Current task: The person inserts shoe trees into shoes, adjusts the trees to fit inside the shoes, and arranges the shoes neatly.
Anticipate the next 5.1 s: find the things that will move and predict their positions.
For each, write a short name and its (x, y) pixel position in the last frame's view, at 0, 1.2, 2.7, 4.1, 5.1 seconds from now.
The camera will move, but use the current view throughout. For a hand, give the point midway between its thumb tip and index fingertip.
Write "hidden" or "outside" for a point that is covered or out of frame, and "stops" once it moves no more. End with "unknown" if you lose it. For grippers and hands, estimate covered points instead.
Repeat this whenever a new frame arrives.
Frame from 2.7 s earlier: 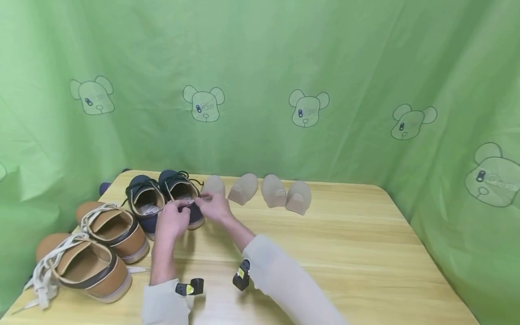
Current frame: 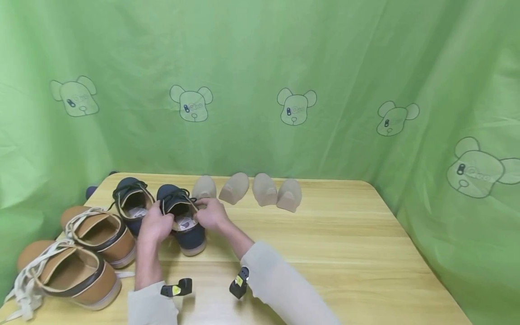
navy lace-up shoe: (182, 218) (215, 211) (250, 231) (252, 235) (253, 235)
left hand: (179, 207) (211, 195) (250, 210) (253, 217) (263, 225)
right hand: (209, 210) (241, 207) (276, 222) stops

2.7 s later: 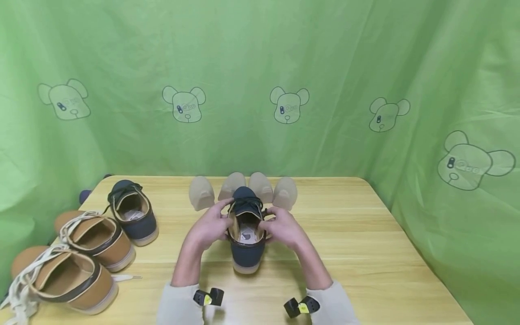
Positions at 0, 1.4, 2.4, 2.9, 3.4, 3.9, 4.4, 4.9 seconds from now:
left hand: (246, 209) (249, 216) (259, 223) (259, 225) (261, 229) (262, 230) unknown

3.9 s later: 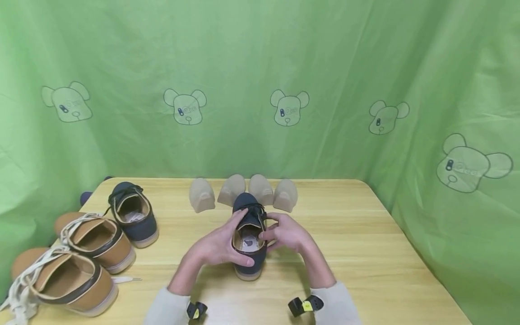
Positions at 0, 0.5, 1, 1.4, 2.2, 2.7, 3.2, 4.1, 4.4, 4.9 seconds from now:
right hand: (272, 225) (273, 226) (275, 223) (284, 203) (297, 186) (296, 190) (294, 192) (298, 192) (299, 191) (302, 192)

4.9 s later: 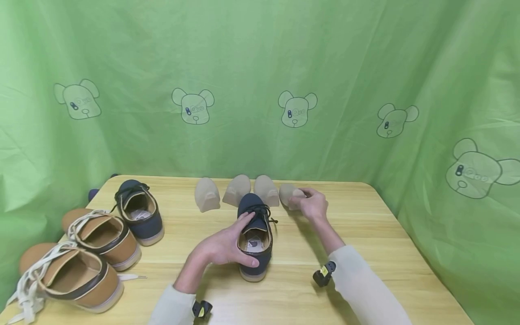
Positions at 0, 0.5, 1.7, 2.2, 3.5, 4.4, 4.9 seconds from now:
translucent plastic shoe tree: (291, 197) (292, 196) (274, 197) (276, 208) (268, 236) (258, 237) (258, 239)
right hand: (308, 194) (308, 191) (293, 191) (297, 201) (286, 226) (273, 230) (272, 233)

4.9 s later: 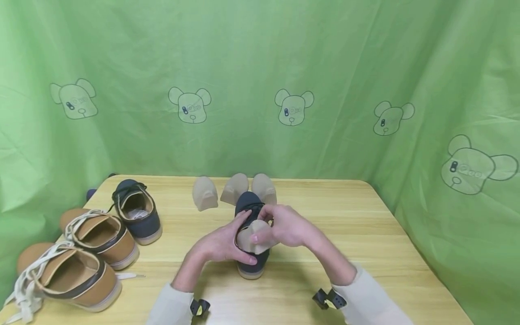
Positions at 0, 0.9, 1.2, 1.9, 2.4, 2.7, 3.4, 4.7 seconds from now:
right hand: (269, 231) (262, 233) (261, 232) (261, 231) (261, 229) (259, 231) (263, 224) (267, 217)

